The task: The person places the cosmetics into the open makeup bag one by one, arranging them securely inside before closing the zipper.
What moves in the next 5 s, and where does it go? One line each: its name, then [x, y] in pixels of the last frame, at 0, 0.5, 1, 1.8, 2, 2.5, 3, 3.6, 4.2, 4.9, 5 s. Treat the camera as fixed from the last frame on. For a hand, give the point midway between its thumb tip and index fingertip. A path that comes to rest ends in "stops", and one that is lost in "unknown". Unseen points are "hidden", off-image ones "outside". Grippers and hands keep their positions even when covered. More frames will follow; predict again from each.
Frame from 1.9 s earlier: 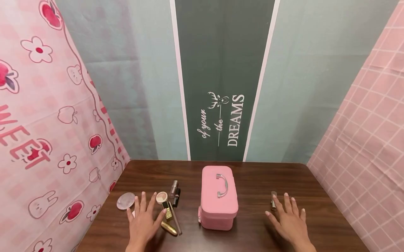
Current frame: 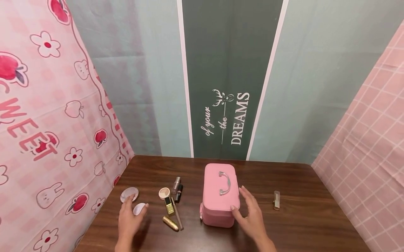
left hand: [142, 202] [136, 202] [130, 203] [128, 202] [128, 201] [129, 200] [130, 200] [130, 204] stops
right hand: [241, 201] [226, 200] [219, 200] [216, 206] [217, 206] [218, 205] [219, 208] [228, 204] [234, 200] [242, 195] [244, 194]

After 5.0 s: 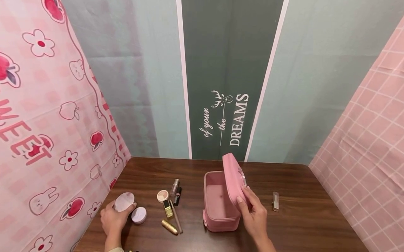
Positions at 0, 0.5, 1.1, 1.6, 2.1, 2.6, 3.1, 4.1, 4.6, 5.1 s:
pink makeup case: [224, 197] [225, 195] [227, 196] [229, 196] [231, 196] [234, 197] stops
round compact mirror: [124, 202] [132, 199] [145, 197] [158, 196] [166, 196] [178, 192] [192, 192] [205, 185] [211, 183] [216, 181]
left hand: [126, 207] [134, 205] [148, 201] [161, 201] [169, 200] [182, 197] [196, 197] [208, 189] [214, 187] [219, 186]
right hand: [246, 196] [254, 195] [259, 195] [257, 200] [262, 200] [271, 206] [273, 208] [276, 210] stops

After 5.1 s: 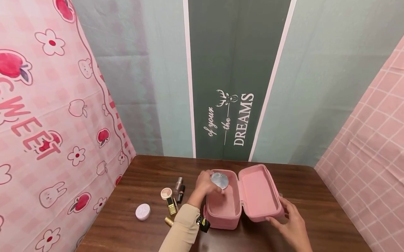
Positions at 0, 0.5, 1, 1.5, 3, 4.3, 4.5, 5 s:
round compact mirror: [219, 181] [223, 181] [227, 182] [228, 182] [220, 190] stops
left hand: [222, 185] [226, 186] [230, 187] [230, 185] [229, 191] [219, 192] [216, 192] [206, 193]

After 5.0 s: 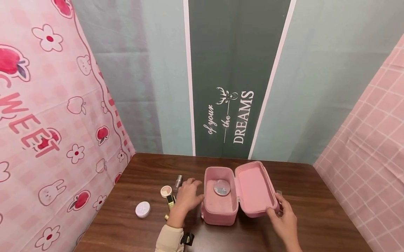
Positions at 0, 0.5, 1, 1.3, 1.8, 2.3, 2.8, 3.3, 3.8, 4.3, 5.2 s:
round pale lilac jar: [143, 209] [143, 209] [143, 209] [143, 209] [143, 209] [143, 209] [144, 208] [144, 208] [150, 203] [160, 199] [190, 191]
left hand: [206, 191] [193, 195] [185, 198] [179, 197] [163, 200] [152, 204] [146, 211] [145, 211] [151, 207] [162, 202] [192, 194]

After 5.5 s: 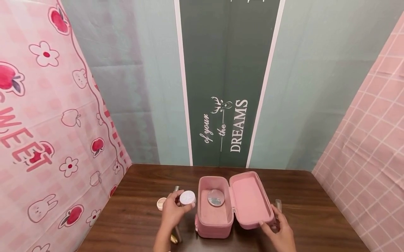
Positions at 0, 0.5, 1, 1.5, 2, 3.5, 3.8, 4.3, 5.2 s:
round pale lilac jar: [187, 198] [191, 196] [195, 194] [201, 195] [208, 194] [219, 200] [220, 201] [219, 209] [219, 213]
left hand: [192, 201] [196, 200] [199, 198] [206, 199] [212, 199] [221, 205] [222, 206] [221, 208] [224, 204]

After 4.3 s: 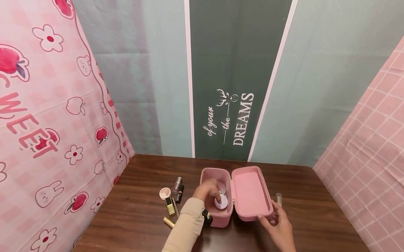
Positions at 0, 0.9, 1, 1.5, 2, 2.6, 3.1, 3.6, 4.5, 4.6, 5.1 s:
left hand: [223, 201] [226, 197] [226, 196] [218, 195] [206, 197] [195, 200] [182, 199] [174, 197] [164, 195] stops

